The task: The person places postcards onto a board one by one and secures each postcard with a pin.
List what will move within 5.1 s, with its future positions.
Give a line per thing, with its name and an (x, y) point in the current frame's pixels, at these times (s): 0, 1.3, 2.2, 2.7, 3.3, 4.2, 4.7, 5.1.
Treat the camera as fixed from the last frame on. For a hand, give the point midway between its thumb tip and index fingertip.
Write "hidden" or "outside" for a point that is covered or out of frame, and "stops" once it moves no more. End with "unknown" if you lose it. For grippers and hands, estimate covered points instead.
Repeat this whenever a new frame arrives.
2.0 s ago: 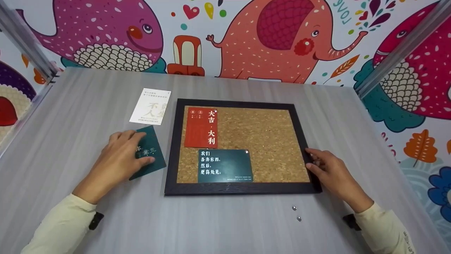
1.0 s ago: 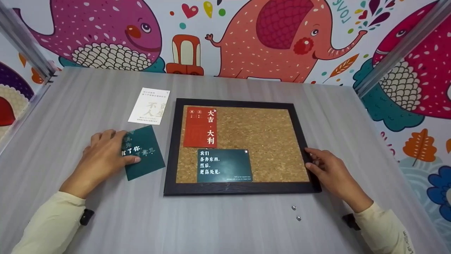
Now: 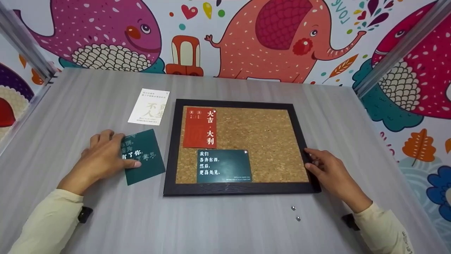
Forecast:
teal postcard with white and faded characters: (142, 155) (141, 155) (141, 152) (139, 144) (139, 134) (161, 132) (180, 130) (193, 132)
left hand: (130, 152) (130, 153) (131, 145) (125, 136) (124, 128) (146, 124) (167, 122) (183, 121)

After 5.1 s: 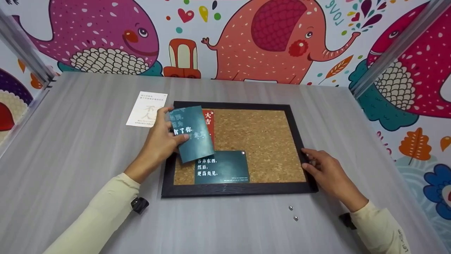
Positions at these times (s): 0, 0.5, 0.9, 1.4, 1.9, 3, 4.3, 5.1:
teal postcard with white and faded characters: (191, 133) (205, 133) (210, 132) (215, 125) (225, 126) (231, 129) stops
left hand: (180, 123) (196, 122) (202, 122) (205, 114) (218, 116) (226, 128) (228, 129) (226, 139)

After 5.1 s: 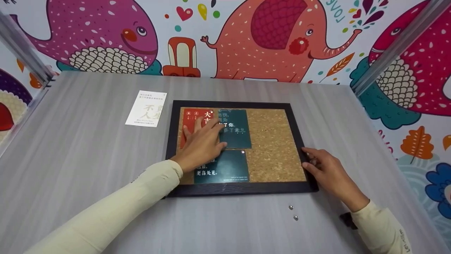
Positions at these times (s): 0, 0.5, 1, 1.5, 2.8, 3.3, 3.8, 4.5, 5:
silver thumbtack: (291, 207) (291, 207) (291, 207) (291, 207) hidden hidden hidden (273, 137) (264, 125)
right hand: (303, 160) (303, 160) (305, 164) (299, 183) (289, 215) (289, 194) (283, 164) (271, 140) (263, 128)

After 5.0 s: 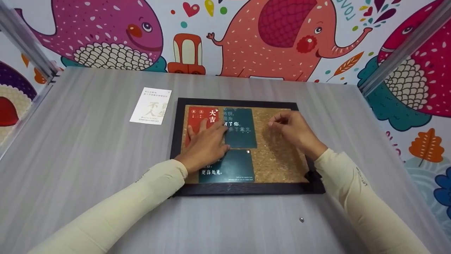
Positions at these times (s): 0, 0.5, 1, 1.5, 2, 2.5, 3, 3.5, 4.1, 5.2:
silver thumbtack: (270, 124) (261, 120) (258, 116) (255, 115) (251, 111) stops
right hand: (269, 127) (262, 123) (261, 120) (256, 119) (252, 113) stops

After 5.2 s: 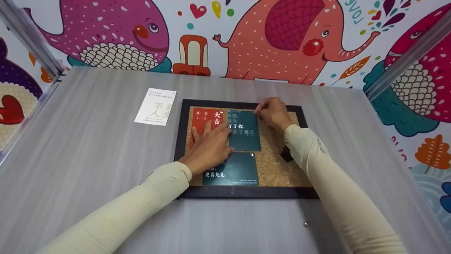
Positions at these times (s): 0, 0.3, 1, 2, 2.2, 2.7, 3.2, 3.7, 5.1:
right hand: (256, 115) (255, 116) (270, 123) (296, 140) (298, 142) (303, 147) (309, 155) (311, 158) (311, 158)

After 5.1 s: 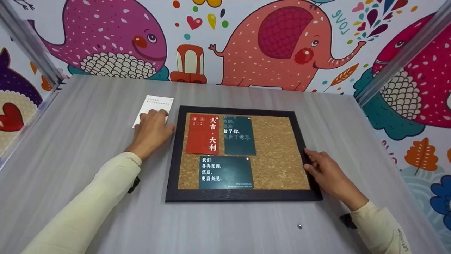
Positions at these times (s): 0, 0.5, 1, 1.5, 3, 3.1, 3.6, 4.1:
white postcard with gold characters: (154, 112) (154, 113) (153, 113) (154, 116) (159, 112) (160, 113) (174, 112) (195, 115)
left hand: (170, 123) (155, 123) (152, 123) (144, 123) (147, 115) (149, 116) (163, 114) (185, 118)

